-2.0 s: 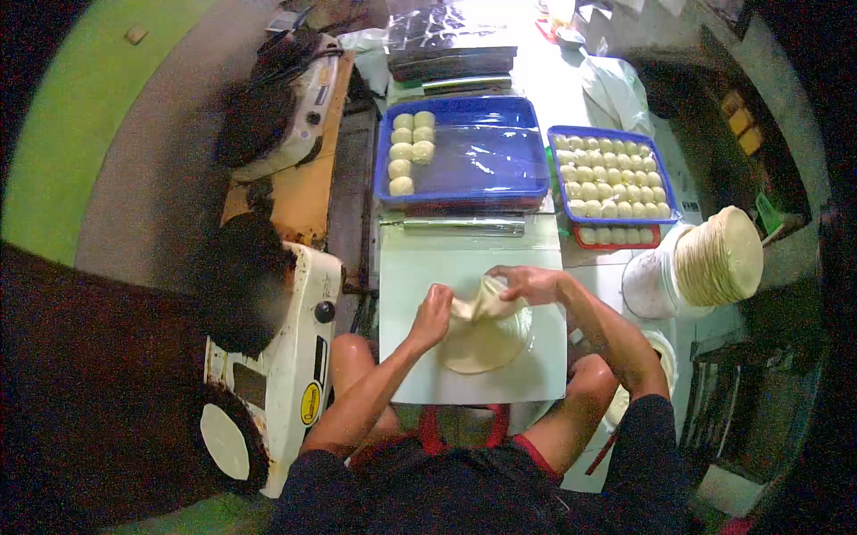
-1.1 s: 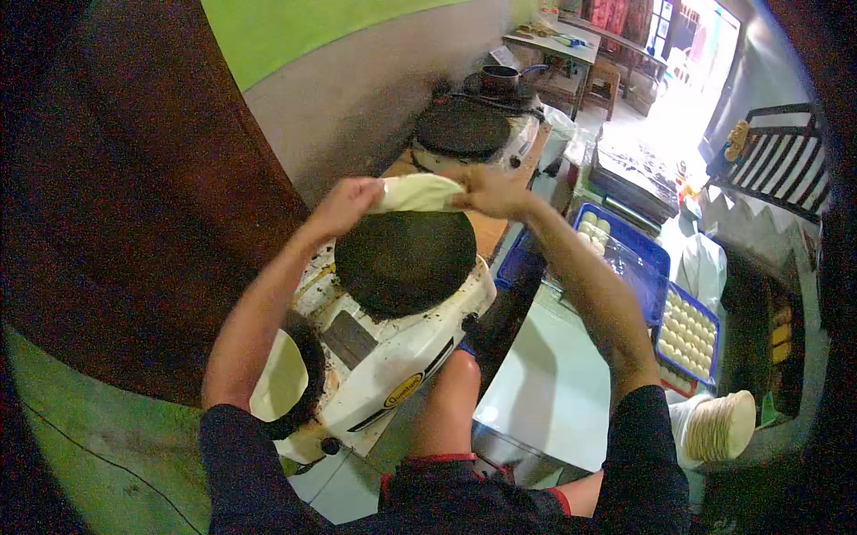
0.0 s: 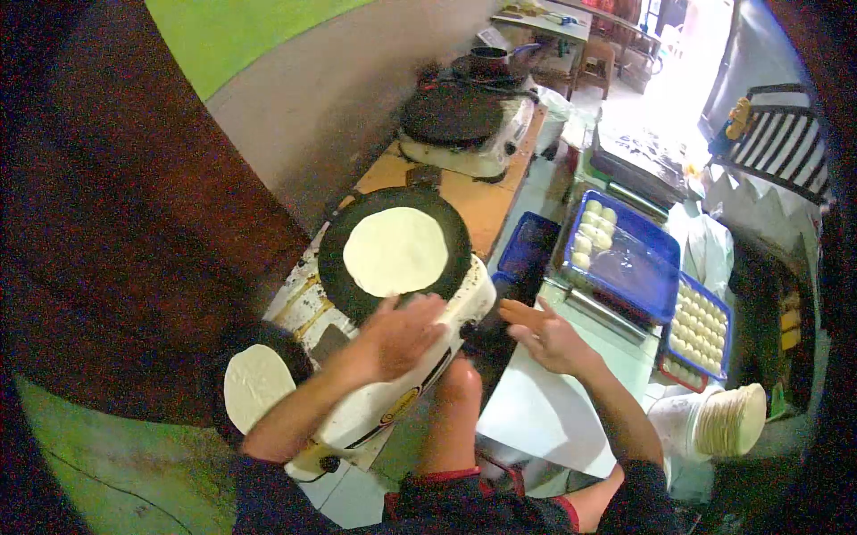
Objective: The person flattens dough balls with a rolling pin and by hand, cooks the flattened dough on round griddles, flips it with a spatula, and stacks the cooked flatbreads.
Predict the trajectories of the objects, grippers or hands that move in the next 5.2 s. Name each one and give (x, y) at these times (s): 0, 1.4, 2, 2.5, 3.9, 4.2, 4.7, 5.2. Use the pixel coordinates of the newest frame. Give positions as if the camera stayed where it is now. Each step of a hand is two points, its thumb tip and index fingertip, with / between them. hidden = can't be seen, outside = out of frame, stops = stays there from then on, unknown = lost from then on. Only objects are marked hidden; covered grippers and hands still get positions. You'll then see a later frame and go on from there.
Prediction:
piece of pale dough: (580, 261) (596, 353) (578, 380) (577, 390) stops
steel rolling pin: (605, 316) (605, 316) (605, 316) (605, 316) (577, 377) (582, 383) (580, 374) (577, 389)
clear plastic sheet: (616, 288) (619, 297) (634, 346) (580, 403) (575, 385) stops
left hand: (437, 338)/(438, 311) (571, 311)/(572, 312) (615, 338)/(616, 335) (522, 423)/(530, 412) (527, 447)/(534, 445) stops
right hand: (510, 332)/(504, 317) (592, 361)/(594, 346) (553, 373)/(584, 344) (625, 421)/(629, 406) (571, 380)/(585, 355) (573, 386)/(586, 364) (587, 369)/(594, 359) (561, 400)/(562, 385)

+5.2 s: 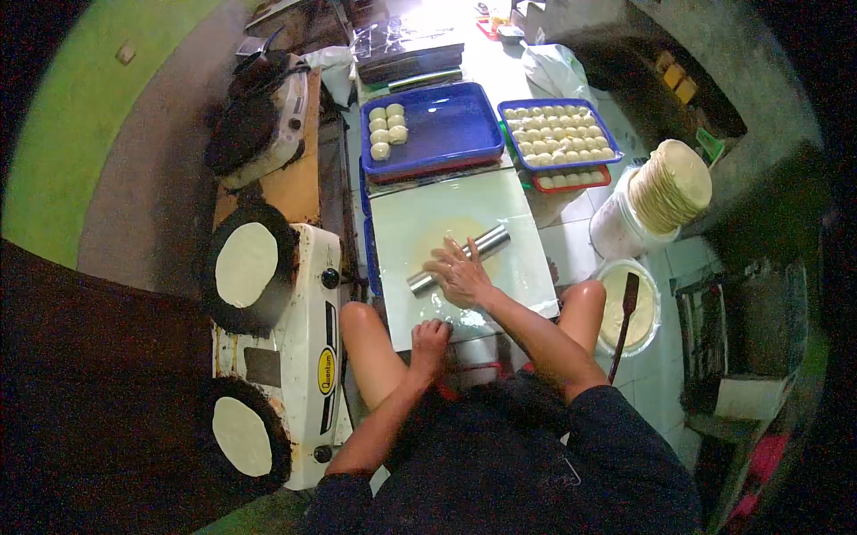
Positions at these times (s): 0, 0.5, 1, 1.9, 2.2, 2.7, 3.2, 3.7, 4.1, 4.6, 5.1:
round flatbread dough: (241, 436) (241, 436) (241, 436) (241, 436) (241, 436) (229, 455) (248, 436) (250, 436) (246, 428) (658, 273) (630, 305)
steel rolling pin: (458, 259) (458, 245) (445, 192) stops
long wooden spatula: (624, 325) (624, 325) (624, 325) (302, 346) (291, 423) (220, 447) (272, 392) (276, 398) (259, 413) (651, 329) (622, 351)
left hand: (445, 339)/(449, 329) (444, 343)/(449, 334) (481, 247)/(466, 217) (382, 362)/(361, 339) (341, 426)/(327, 415) (345, 440)/(337, 430) (249, 434)/(223, 450) (234, 435)/(204, 414) (165, 430)/(144, 419) (444, 289)/(442, 272) (493, 305)/(491, 294)
right hand: (438, 278)/(430, 266) (459, 253)/(438, 232) (578, 222)/(598, 200) (369, 355)/(349, 344) (320, 413)/(303, 410) (240, 443)/(230, 437) (291, 382)/(280, 377) (291, 391)/(279, 392) (269, 418)/(253, 414) (653, 340)/(660, 323) (626, 352)/(634, 342)

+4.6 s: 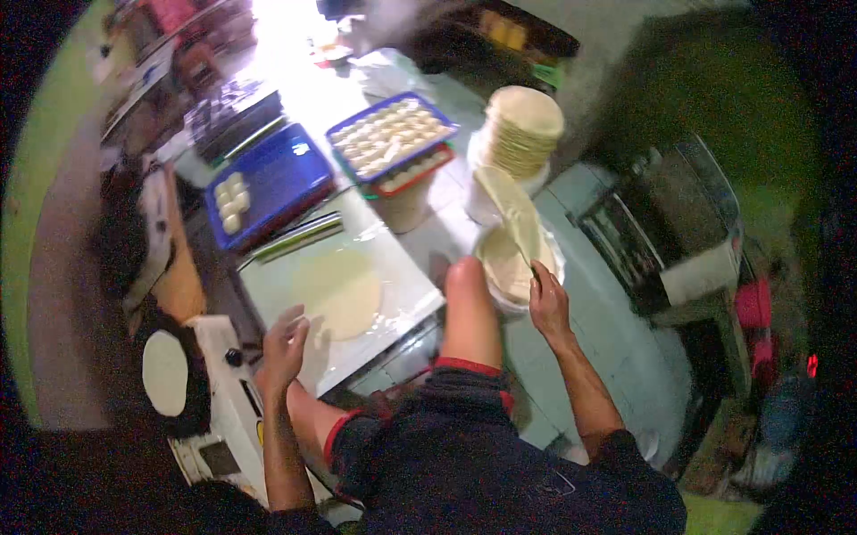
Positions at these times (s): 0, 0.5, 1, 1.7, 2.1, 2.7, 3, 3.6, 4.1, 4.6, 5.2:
round flatbread dough: (516, 217) (522, 256) (516, 261) (503, 255) stops
piece of pale dough: (335, 294) (335, 294) (335, 294) (335, 294) (335, 294) (335, 292) (334, 312) (188, 508) (225, 527) (227, 522) (229, 517)
long wooden spatula: (533, 272) (537, 297) (531, 278) (459, 295) stops
clear plastic sheet: (340, 294) (340, 294) (339, 287) (346, 269) (280, 211) stops
left hand: (304, 323)/(299, 309) (364, 318)/(361, 308) (355, 325)/(351, 316) (266, 229)/(261, 223) (282, 251)/(273, 235) (299, 277)/(300, 278) (312, 310)/(324, 315) (174, 529)/(179, 521) outside (252, 534)/outside (217, 286)/(203, 293)
right hand: (536, 280)/(536, 262) (534, 301)/(540, 288) (539, 307)/(541, 309) (435, 248)/(437, 248) (307, 256)/(306, 254) (323, 258)/(321, 265) (327, 296)/(304, 296) (176, 498)/(163, 502) (233, 508)/(230, 510) (252, 528)/(243, 518) (295, 259)/(297, 254)

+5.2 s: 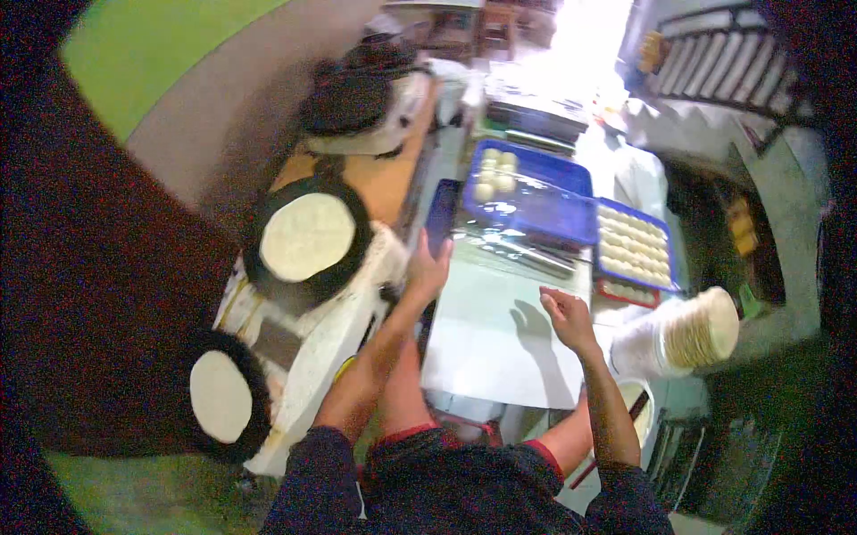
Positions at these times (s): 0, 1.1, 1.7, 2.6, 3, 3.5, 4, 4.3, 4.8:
piece of pale dough: (505, 185) (504, 183) (502, 307) (516, 327) stops
steel rolling pin: (526, 258) (526, 258) (526, 258) (526, 258) (507, 309) (507, 329) (515, 320) (515, 318) (509, 315)
clear plastic sheet: (525, 230) (523, 242) (543, 249) (513, 338) (512, 325) stops
left hand: (452, 243)/(421, 229) (481, 251)/(478, 241) (511, 230)/(511, 226) (459, 378)/(465, 368) (475, 396)/(481, 388) (475, 393)/(482, 387) (471, 396)/(477, 385) stops
right hand: (544, 299)/(542, 292) (501, 181)/(513, 178) (484, 314)/(495, 288) (593, 298)/(598, 278) (489, 320)/(492, 291) (488, 336)/(491, 313) (497, 327)/(501, 304) (508, 317)/(508, 301) (502, 308)/(518, 273)

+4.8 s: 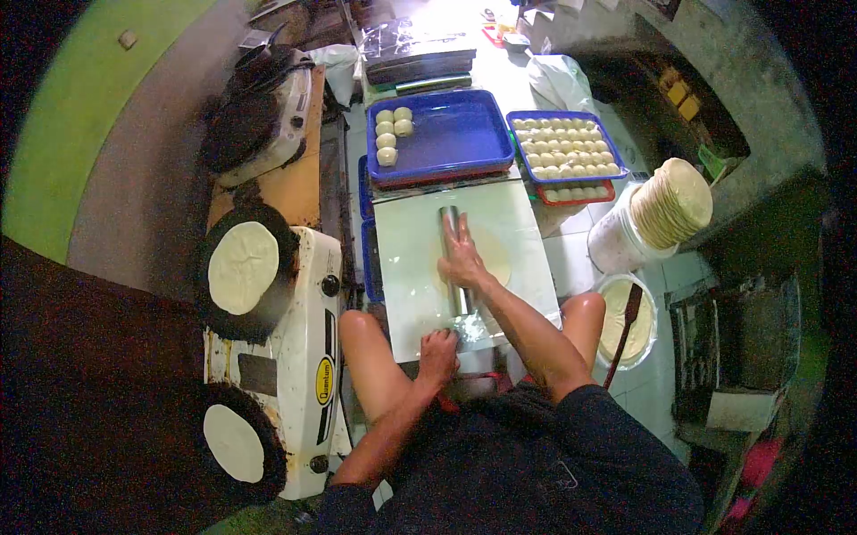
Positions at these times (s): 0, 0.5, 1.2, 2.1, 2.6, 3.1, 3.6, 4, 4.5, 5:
round flatbread dough: (242, 267) (242, 267) (242, 267) (242, 267) (242, 267) (219, 265) (248, 270) (239, 276) (548, 223) (641, 316)
steel rolling pin: (457, 261) (476, 268) (450, 231) (438, 195) stops
long wooden spatula: (623, 334) (623, 334) (623, 334) (639, 332) (293, 321) (242, 277) (308, 276) (269, 252) (589, 291) (636, 366)
left hand: (455, 358)/(455, 339) (453, 354)/(456, 342) (469, 331)/(466, 324) (487, 288)/(470, 255) (420, 324)/(403, 300) (363, 363)/(350, 346) (242, 272)/(218, 263) (196, 251)/(192, 240) (377, 278)/(375, 266) (534, 311)/(536, 302)
right hand: (442, 257)/(444, 217) (456, 289)/(449, 280) (449, 241)/(437, 217) (627, 367)/(636, 359) (366, 328)/(345, 313) (254, 283)/(249, 270) (377, 278)/(364, 268) (281, 253)/(273, 246) (599, 320)/(600, 307) (638, 385)/(638, 377)

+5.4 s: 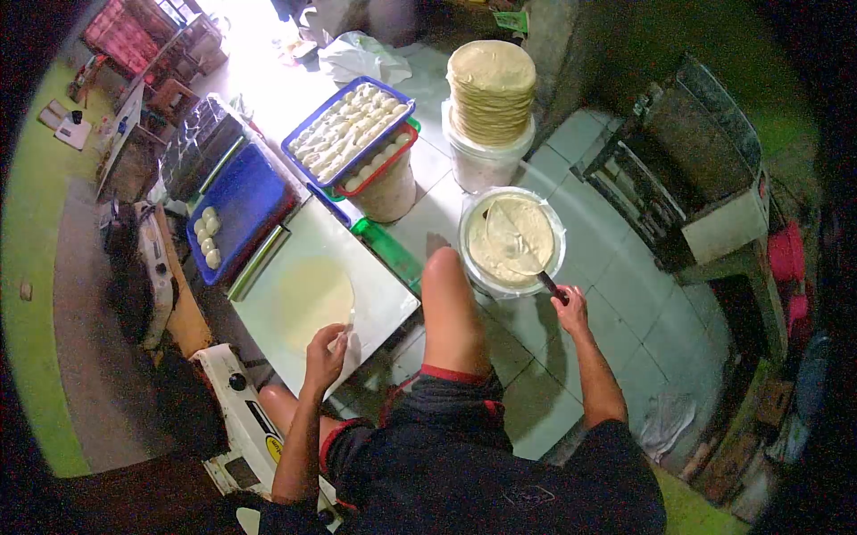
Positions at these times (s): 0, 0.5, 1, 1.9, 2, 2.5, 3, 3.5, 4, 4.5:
round flatbread dough: (513, 241) (502, 227) (502, 227) (502, 227) (502, 227) (502, 227) (502, 227) (502, 227) (502, 227) hidden
piece of pale dough: (312, 305) (312, 305) (312, 305) (311, 306) (317, 311) (237, 404) (177, 409) (188, 405) (178, 408) (180, 407)
long wooden spatula: (544, 277) (519, 257) (481, 256) (481, 256) (481, 256) (481, 256) (481, 256) (481, 256) (481, 256) hidden
clear plastic sheet: (324, 301) (323, 298) (270, 254) (255, 233) stops
left hand: (345, 337)/(344, 328) (336, 356)/(332, 341) (187, 228)/(173, 217) (269, 293)/(276, 297) (277, 301)/(286, 308) (210, 409)/(221, 405) (195, 431)/(198, 428) (181, 435)/(181, 444) (175, 374)/(172, 370) (211, 304)/(217, 318)
right hand: (556, 296)/(561, 285) (536, 293)/(546, 289) (309, 252)/(311, 251) (290, 270)/(295, 269) (299, 290)/(295, 286) (205, 382)/(192, 381) (194, 394)/(192, 396) (222, 318)/(218, 317) (313, 239)/(313, 237) (308, 174)/(323, 177)

